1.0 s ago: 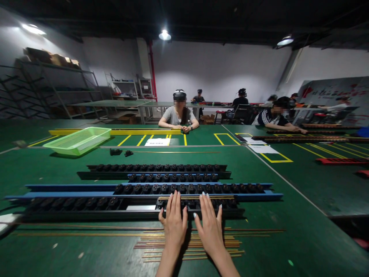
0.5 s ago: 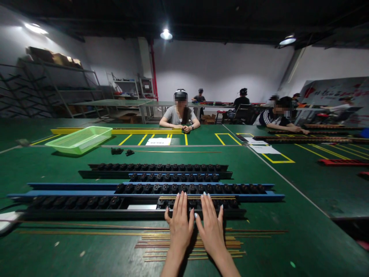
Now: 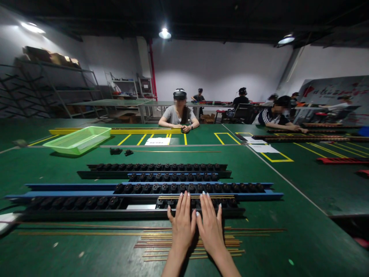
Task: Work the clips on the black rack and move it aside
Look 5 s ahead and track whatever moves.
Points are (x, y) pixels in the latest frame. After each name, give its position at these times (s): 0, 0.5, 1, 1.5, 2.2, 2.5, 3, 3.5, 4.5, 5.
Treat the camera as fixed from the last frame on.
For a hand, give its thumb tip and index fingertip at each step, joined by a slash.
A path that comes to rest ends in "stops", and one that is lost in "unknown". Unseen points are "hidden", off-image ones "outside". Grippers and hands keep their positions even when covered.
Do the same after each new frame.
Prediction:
left hand: (192, 210)/(191, 194) (195, 212)/(196, 196) (206, 215)/(203, 199) (199, 214)/(203, 198) (205, 216)/(203, 198) (205, 216)/(202, 198) (205, 216)/(203, 198) (202, 215)/(202, 198) (200, 215)/(202, 198) (199, 215)/(201, 198)
right hand: (200, 213)/(200, 196) (204, 214)/(200, 196) (204, 215)/(200, 196) (206, 211)/(205, 194) (212, 207)/(215, 192) (215, 206)/(221, 192) (219, 205)/(227, 192) (216, 206)/(220, 192) (205, 209)/(210, 192) (199, 211)/(203, 194)

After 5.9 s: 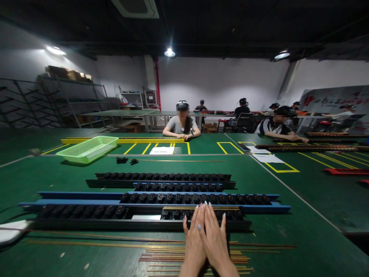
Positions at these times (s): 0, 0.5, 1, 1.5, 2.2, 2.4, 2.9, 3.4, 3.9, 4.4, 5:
left hand: (205, 226)/(206, 209) (196, 224)/(195, 206) (190, 222)/(187, 205) (185, 219)/(178, 204) (180, 215)/(172, 202) (181, 216)/(172, 203) (185, 218)/(182, 203) (190, 219)/(187, 203) (194, 222)/(194, 204) (197, 224)/(199, 207) (201, 226)/(203, 208)

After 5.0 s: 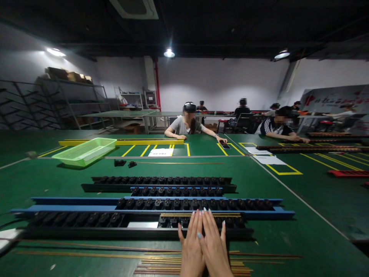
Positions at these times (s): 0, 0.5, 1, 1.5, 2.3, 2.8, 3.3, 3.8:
right hand: (198, 234)/(200, 214) (199, 234)/(207, 214) (206, 233)/(210, 214) (215, 229)/(220, 211) (219, 229)/(230, 213) (214, 230)/(220, 212) (210, 231)/(214, 212) (205, 233)/(210, 213)

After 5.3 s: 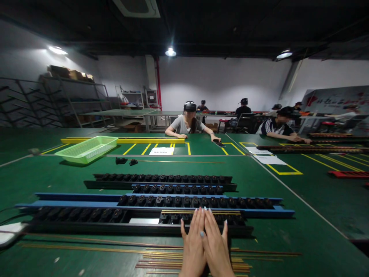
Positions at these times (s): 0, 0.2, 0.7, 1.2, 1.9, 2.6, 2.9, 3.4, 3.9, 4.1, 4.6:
left hand: (202, 234)/(205, 214) (201, 234)/(205, 214) (197, 232)/(198, 212) (192, 228)/(191, 210) (183, 223)/(181, 207) (178, 221)/(174, 206) (175, 220)/(170, 206) (179, 220)/(175, 206) (183, 223)/(180, 207) (183, 222)/(180, 207) (188, 226)/(184, 210)

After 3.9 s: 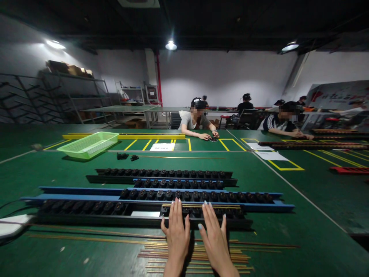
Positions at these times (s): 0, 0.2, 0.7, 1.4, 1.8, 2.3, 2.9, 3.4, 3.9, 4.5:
left hand: (183, 216)/(180, 201) (183, 215)/(180, 201) (187, 219)/(184, 203) (194, 224)/(192, 205) (197, 223)/(199, 205) (199, 225)/(203, 207) (200, 224)/(204, 207) stops
right hand: (200, 224)/(202, 205) (199, 224)/(202, 205) (199, 224)/(202, 206) (200, 224)/(202, 206) (201, 224)/(201, 206) (200, 225)/(201, 206) (204, 222)/(208, 204) (211, 218)/(214, 202) (216, 218)/(220, 202) (220, 217)/(224, 201)

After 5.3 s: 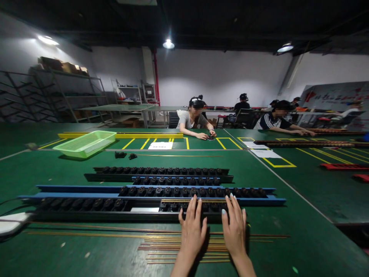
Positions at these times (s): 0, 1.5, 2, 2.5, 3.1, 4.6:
bunch of short brass rods: (196, 249) hidden hidden (192, 259) (191, 256) (192, 253)

